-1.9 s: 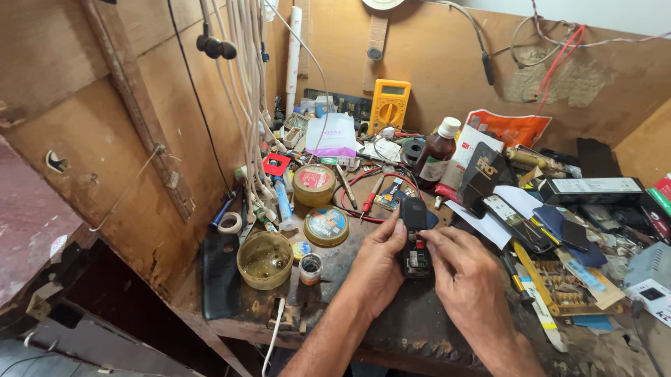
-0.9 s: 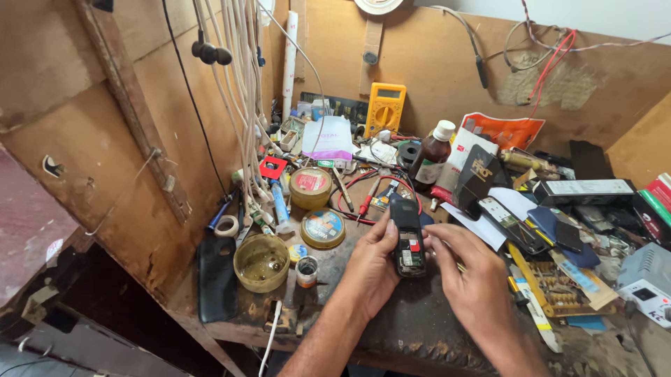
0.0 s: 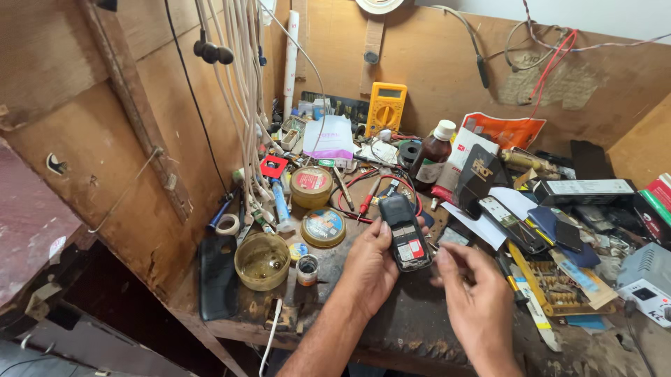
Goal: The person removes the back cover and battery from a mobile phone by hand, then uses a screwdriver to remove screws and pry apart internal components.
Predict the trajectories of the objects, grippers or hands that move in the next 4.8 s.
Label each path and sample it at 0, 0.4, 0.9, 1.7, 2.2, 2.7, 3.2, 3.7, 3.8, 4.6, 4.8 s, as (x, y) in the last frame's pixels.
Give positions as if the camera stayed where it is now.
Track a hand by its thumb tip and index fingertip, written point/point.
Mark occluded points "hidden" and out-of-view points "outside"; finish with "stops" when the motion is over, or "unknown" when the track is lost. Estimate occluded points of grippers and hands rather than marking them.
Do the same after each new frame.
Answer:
mobile phone body with screen and circuit board: (405, 232) (406, 227) (431, 224) (415, 234) (416, 235) (428, 228) (415, 237) (418, 242) stops
red and white SIM card: (411, 250) (398, 254) (387, 238) (366, 207) hidden hidden hidden hidden hidden hidden hidden
left hand: (385, 222)/(406, 211) (390, 218)/(414, 214) (387, 219)/(401, 232) (372, 211)/(367, 202) (304, 163)/(311, 146) (409, 209)/(380, 188) (416, 228)/(416, 206) (423, 246)/(418, 213) (422, 246)/(418, 216) (421, 241)/(410, 213) (419, 244)/(411, 212)
right hand: (441, 255)/(443, 245) (409, 259)/(418, 239) (457, 243)/(447, 240) (438, 249)/(431, 245) (439, 252)/(432, 246) (448, 246)/(443, 236) (436, 268)/(433, 245) stops

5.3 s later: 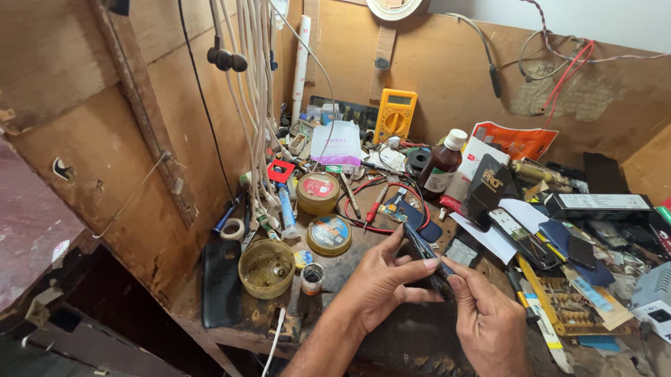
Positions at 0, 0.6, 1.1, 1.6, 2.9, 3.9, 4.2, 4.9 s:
mobile phone body with screen and circuit board: (430, 258) (421, 255) (423, 254) (450, 260) (452, 265) (454, 267) stops
dark blue phone front cover with keypad: (425, 259) (418, 256) (427, 250) (451, 258) (446, 261) stops
left hand: (429, 263)/(428, 229) (424, 263)/(415, 223) (426, 259)/(418, 217) (443, 254)/(442, 220) (461, 266)/(458, 237) (462, 260)/(447, 228) (467, 256)/(453, 236) (468, 258)/(454, 235)
right hand: (452, 276)/(450, 257) (442, 283)/(445, 257) (462, 286)/(447, 267) (475, 292)/(470, 270) (460, 246)/(449, 228) (463, 247)/(452, 227) (464, 242)/(454, 227) (472, 242)/(462, 231)

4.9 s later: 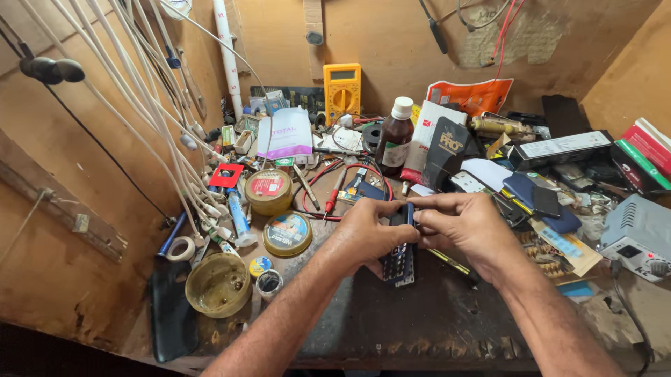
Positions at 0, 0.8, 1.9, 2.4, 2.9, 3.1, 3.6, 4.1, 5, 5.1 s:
mobile phone body with screen and circuit board: (408, 247) (414, 253) (417, 240) (420, 236) (419, 233) (411, 234) (397, 230) (393, 230) (385, 226) (384, 226)
dark blue phone front cover with keypad: (398, 243) (402, 247) (363, 233) (338, 217) (310, 232) stops
left hand: (415, 234)/(404, 210) (422, 235)/(408, 219) (375, 223)/(364, 218) (321, 245)/(322, 197) (368, 238)/(366, 223) (390, 236)/(395, 229) (380, 234)/(384, 230) (378, 236)/(381, 230) (382, 239)/(380, 237) (383, 239)/(380, 238)
right hand: (419, 215)/(410, 204) (427, 211)/(416, 208) (438, 250)/(424, 234) (441, 248)/(426, 231) (443, 245)/(426, 226) (439, 243)/(421, 226) (430, 251)/(418, 229) (426, 250)/(418, 228) (408, 261)/(402, 249) (407, 258)/(403, 250)

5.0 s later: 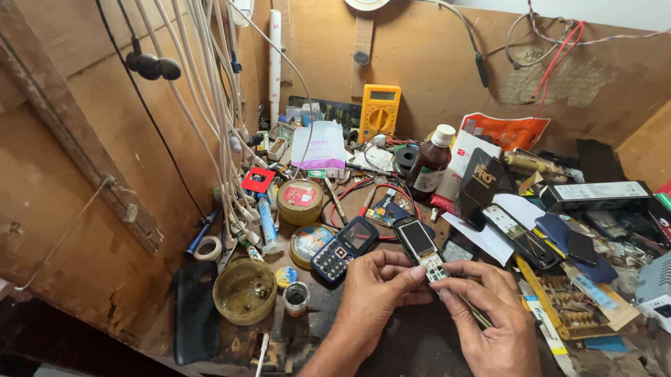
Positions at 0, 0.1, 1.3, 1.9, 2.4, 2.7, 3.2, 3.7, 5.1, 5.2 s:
right hand: (446, 295)/(441, 281) (445, 291)/(441, 282) (460, 283)/(458, 278) (439, 290)/(443, 280) (440, 290)/(444, 277) (439, 289)/(441, 278) (437, 282)/(443, 281) (442, 280)/(444, 275) (445, 267)/(444, 273) (447, 270)/(447, 273)

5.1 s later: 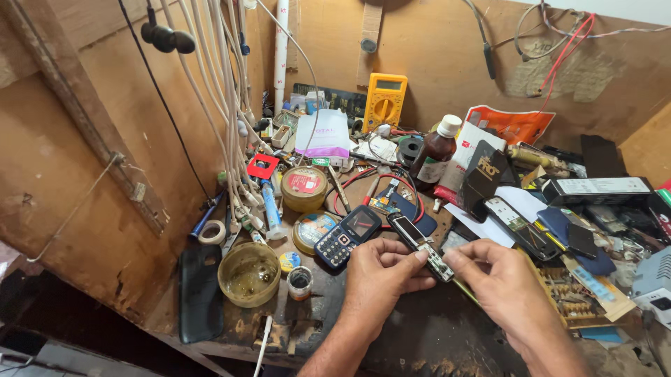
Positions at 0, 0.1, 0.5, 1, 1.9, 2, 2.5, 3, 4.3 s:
mobile phone body with screen and circuit board: (420, 246) (420, 246) (416, 242) (419, 243) (436, 253) (434, 255) (424, 254) (413, 247) (421, 255)
yellow screwdriver with black cap: (468, 292) (468, 292) hidden hidden hidden hidden (475, 303) (516, 301) hidden
left hand: (419, 251)/(413, 254) (420, 251)/(412, 254) (420, 251)/(411, 253) (418, 252)/(411, 251) (425, 262)/(426, 250) (426, 261)/(427, 248) (422, 257)/(422, 236) (411, 250)/(406, 228) (416, 254)/(416, 233)
right hand: (449, 256)/(448, 262) (452, 259)/(451, 262) (441, 274)/(446, 267) (450, 264)/(456, 263) (459, 281)/(461, 268) (457, 283)/(459, 268) (466, 309)/(480, 294) (512, 306)/(524, 298) (457, 250)/(485, 223)

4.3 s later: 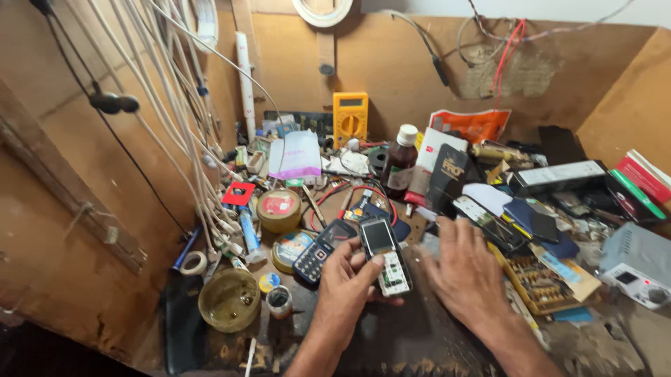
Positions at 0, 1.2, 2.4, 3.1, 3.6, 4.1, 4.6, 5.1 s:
mobile phone body with screen and circuit board: (385, 258) (388, 257) (395, 262) (396, 264) (398, 265) (398, 267) (399, 268) (394, 263)
yellow screwdriver with black cap: hidden (462, 263) (454, 229) (460, 229) (461, 233) (460, 236) (457, 239) (484, 255)
left hand: (379, 257)/(380, 238) (387, 262)/(384, 244) (390, 268)/(379, 228) (393, 269)/(389, 229) (394, 270)/(393, 234) (396, 272)/(393, 236) (396, 273)/(394, 234) (389, 269)/(390, 238)
right hand: (420, 249)/(442, 220) (435, 260)/(439, 255) (428, 225)/(431, 223) (437, 224)/(434, 226) (446, 225)/(433, 226) (445, 228)/(431, 230) (445, 231)/(431, 233) (466, 254)/(459, 253)

